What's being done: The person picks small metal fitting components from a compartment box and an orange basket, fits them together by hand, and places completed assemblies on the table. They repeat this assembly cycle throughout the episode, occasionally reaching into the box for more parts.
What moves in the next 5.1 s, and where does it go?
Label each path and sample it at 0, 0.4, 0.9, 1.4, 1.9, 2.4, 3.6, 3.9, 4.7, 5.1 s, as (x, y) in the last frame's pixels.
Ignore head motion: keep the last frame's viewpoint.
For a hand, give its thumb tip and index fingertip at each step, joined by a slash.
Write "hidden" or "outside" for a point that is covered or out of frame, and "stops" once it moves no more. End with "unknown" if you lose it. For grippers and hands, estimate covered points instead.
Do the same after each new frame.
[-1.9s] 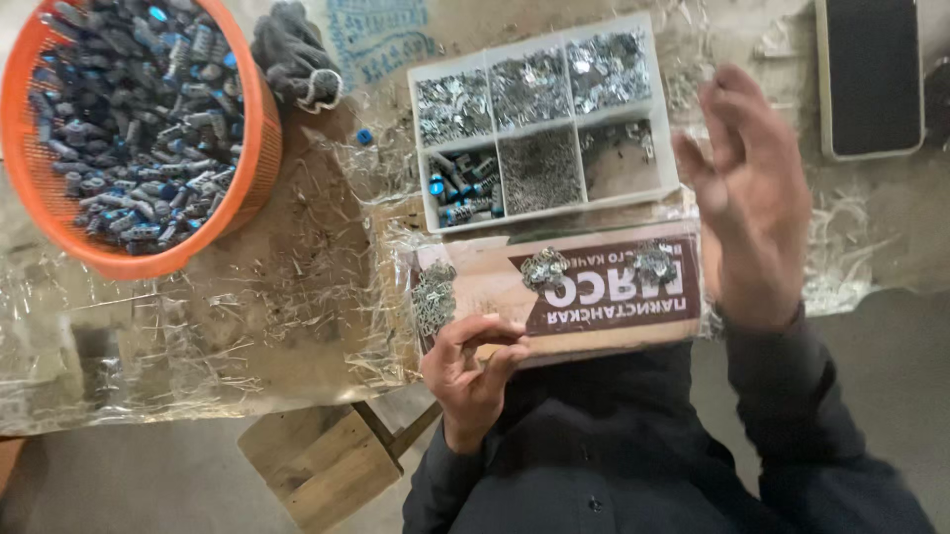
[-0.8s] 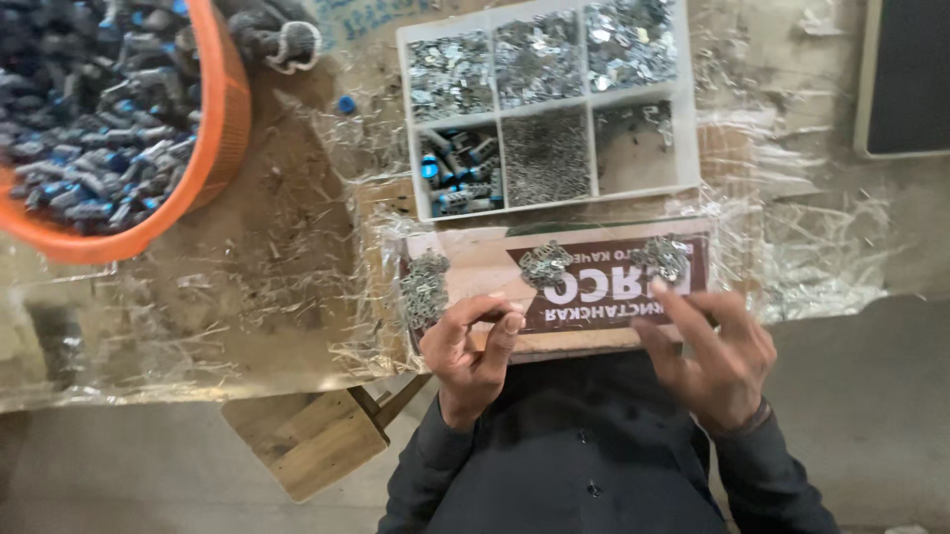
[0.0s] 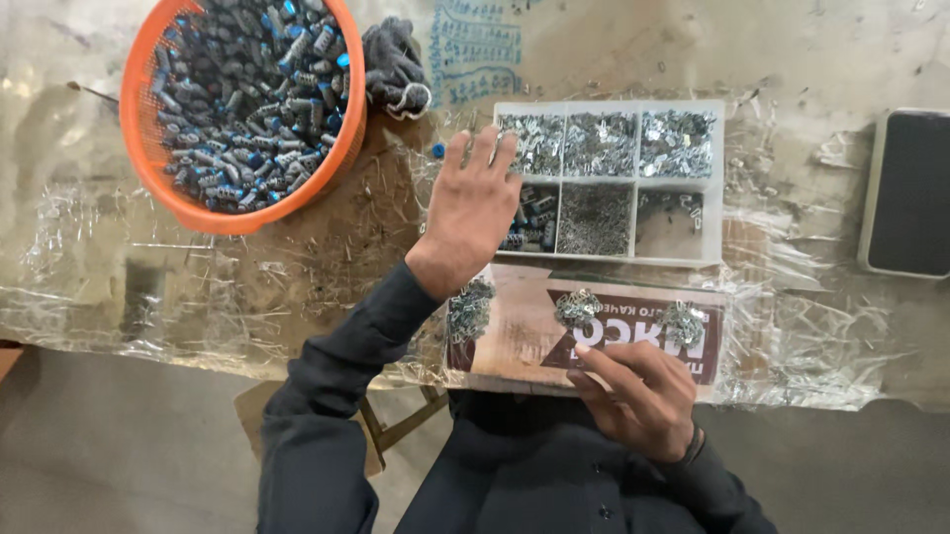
grey lock cylinder with blue cap: hidden (554, 228) (627, 311) (585, 219) (590, 216) (590, 214) (591, 219) (593, 223) (585, 212) (581, 215)
left hand: (507, 191)/(504, 182) (525, 236)/(545, 222) (614, 333)/(626, 291) (602, 227)/(591, 190) (595, 228)/(580, 191) (599, 232)/(583, 194) (599, 236)/(584, 200) (597, 238)/(590, 205) (594, 231)/(580, 192) (591, 230)/(578, 193)
right hand: (576, 370)/(584, 349) (597, 344)/(613, 323) (642, 311)/(633, 288) (606, 197)/(615, 197) (602, 204)/(603, 191) (615, 204)/(619, 201) (614, 216)/(611, 216) (608, 224)/(613, 216) stops

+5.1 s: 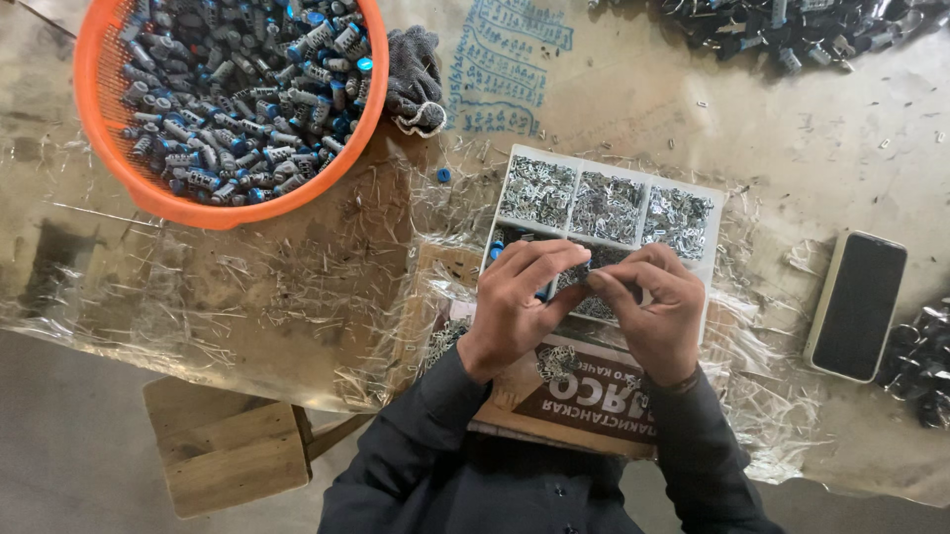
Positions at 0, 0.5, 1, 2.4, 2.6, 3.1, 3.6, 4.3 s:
left hand: (584, 289)/(581, 255) (589, 293)/(591, 256) (589, 291)/(582, 253) (586, 294)/(588, 258) (584, 291)/(590, 257) (590, 298)/(602, 265) (588, 295)/(592, 258) (587, 294)/(594, 260)
right hand: (595, 278)/(600, 271) (597, 266)/(604, 263) (610, 261)/(615, 254) (604, 284)/(604, 278) (599, 285)/(603, 273) (603, 287)/(611, 278) (614, 263)/(619, 258) (593, 282)/(604, 277)

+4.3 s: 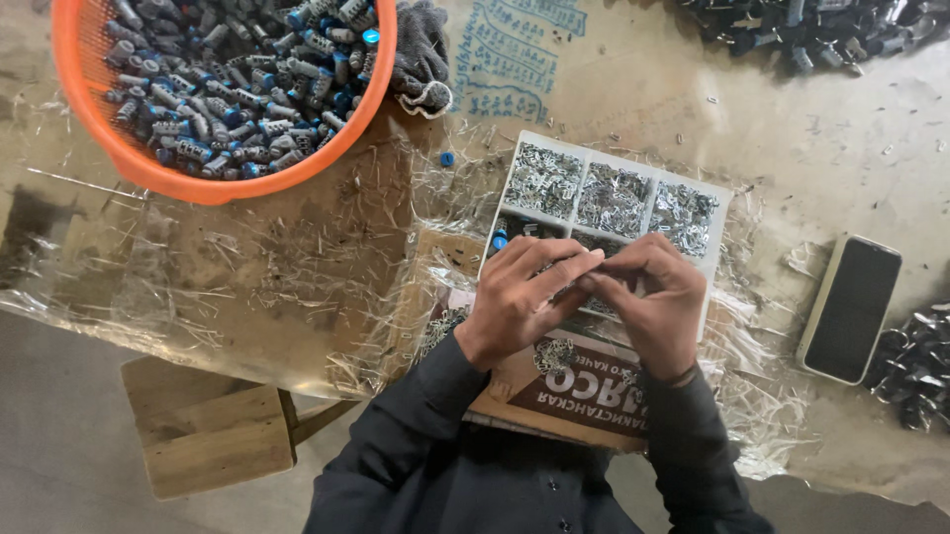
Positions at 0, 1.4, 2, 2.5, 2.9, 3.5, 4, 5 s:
grey lock cylinder with blue cap: hidden hidden (565, 277) (564, 281) (560, 276) (551, 287) (542, 323) (552, 332)
small black metal lock housings: hidden hidden hidden hidden (930, 429) (794, 365) (808, 367) (766, 346)
left hand: (588, 287)/(598, 252) (576, 286)/(599, 253) (573, 297)/(565, 256) (570, 301)/(564, 260) (568, 295)/(559, 255) (557, 306)/(549, 269) (551, 338)/(537, 305) (560, 348)/(553, 314)
right hand: (594, 274)/(606, 270) (597, 284)/(603, 274) (709, 301)/(720, 280) (914, 334)/(908, 335) outside/(940, 406) (837, 357)/(824, 358) (852, 374)/(842, 370) (753, 352)/(773, 340)

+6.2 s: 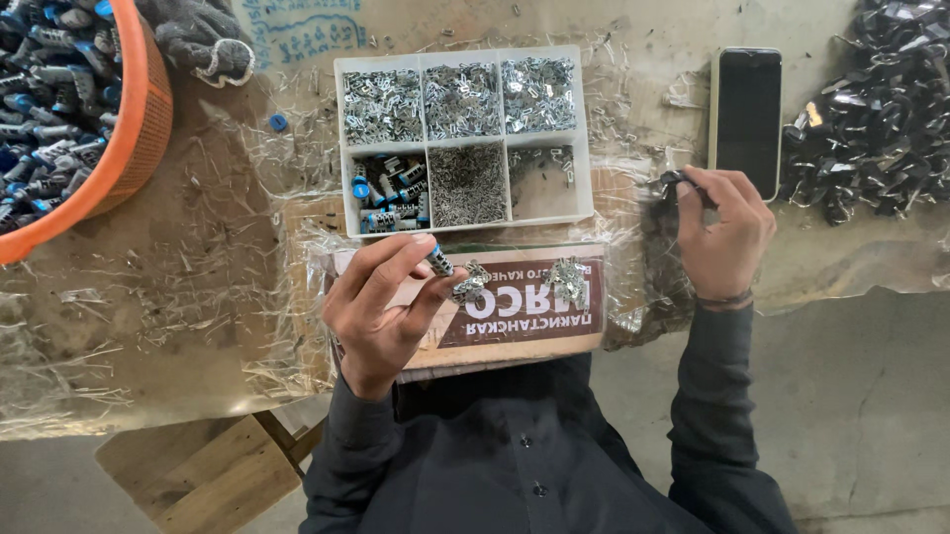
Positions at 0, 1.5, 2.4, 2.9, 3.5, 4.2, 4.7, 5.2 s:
grey lock cylinder with blue cap: (439, 263) (461, 275) (555, 350) (472, 332) (494, 346) (522, 385) (515, 388) (521, 396)
small black metal lock housings: (672, 184) (695, 175) (659, 212) stops
left hand: (458, 273)/(428, 244) (479, 286)/(451, 253) (556, 356)/(552, 332) (489, 347)/(463, 314) (510, 364)/(487, 326) (531, 406)/(519, 361) (522, 408)/(509, 366) (520, 409)/(514, 376)
right hand: (686, 183)/(689, 166) (675, 200)/(712, 178) (608, 350)/(608, 315) (535, 373)/(576, 315) (547, 386)/(598, 330) (537, 415)/(543, 404) (560, 385)/(567, 376) (537, 400)/(543, 377)

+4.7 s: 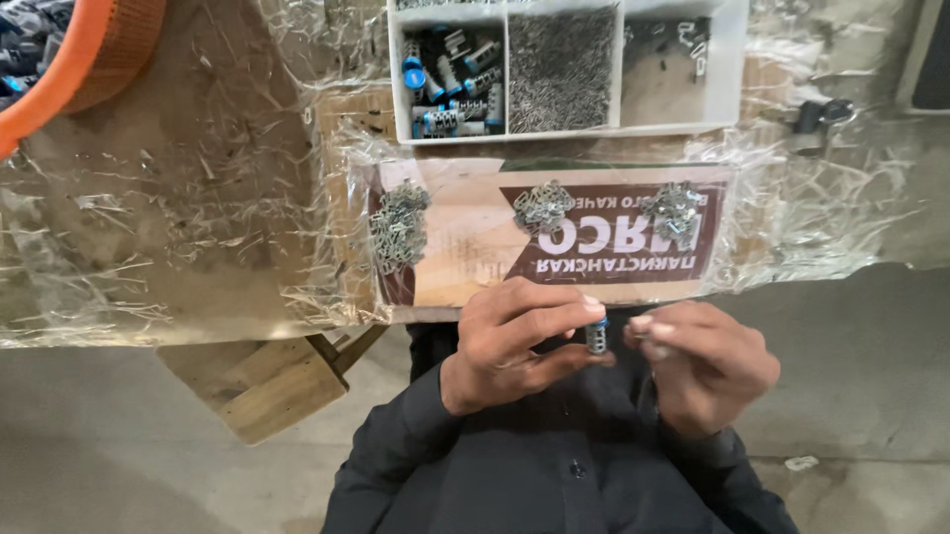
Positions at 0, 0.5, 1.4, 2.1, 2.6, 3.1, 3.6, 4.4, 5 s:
grey lock cylinder with blue cap: (597, 335) (596, 341) (612, 338) (608, 340) (577, 340) (380, 326) (504, 328) (560, 334) (541, 333)
left hand: (600, 357)/(594, 311) (596, 358)/(599, 322) (617, 363)/(614, 318) (607, 362)/(608, 317) (581, 364)/(568, 326) (410, 339)/(356, 314) (521, 342)/(492, 310) (569, 353)/(551, 316) (557, 354)/(530, 315)
right hand: (645, 333)/(658, 324) (609, 345)/(621, 321) (639, 346)/(655, 336) (620, 338)/(629, 326) (597, 348)/(598, 322) (442, 302)/(440, 212) (557, 338)/(558, 327) (573, 331)/(584, 324) (576, 304)/(588, 275)

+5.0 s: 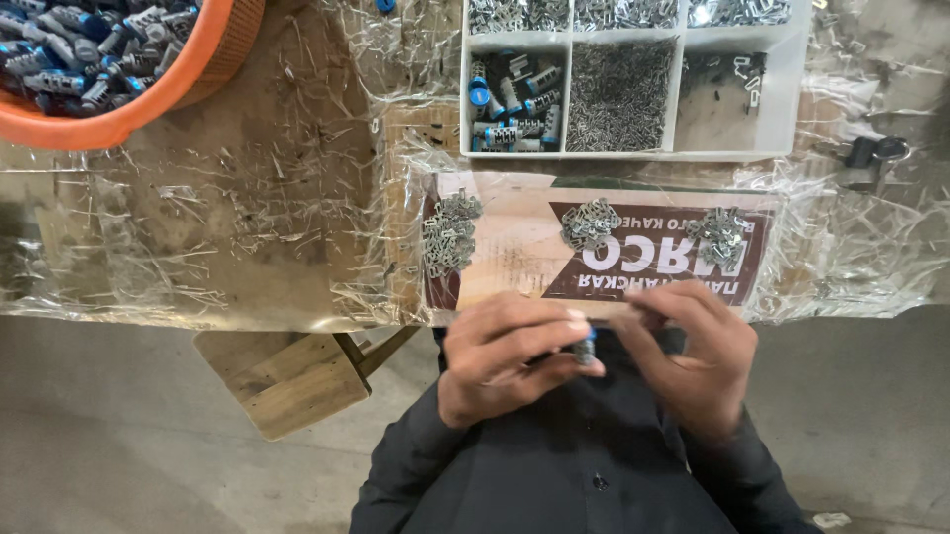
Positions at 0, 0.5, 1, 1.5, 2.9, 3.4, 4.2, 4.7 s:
grey lock cylinder with blue cap: (585, 347) (573, 330) (604, 335) (603, 339) (468, 305) (500, 318) (591, 338) (602, 343)
left hand: (597, 370)/(576, 328) (589, 352)/(567, 309) (607, 355)/(596, 314) (602, 352)/(595, 316) (491, 321)/(449, 289) (519, 331)/(485, 301) (601, 360)/(584, 315) (602, 364)/(597, 321)
right hand: (615, 323)/(629, 296) (599, 337)/(597, 313) (635, 342)/(654, 333) (618, 339)/(623, 336) (539, 322)/(539, 273) (573, 339)/(551, 323) (634, 341)/(644, 335) (616, 346)/(627, 337)

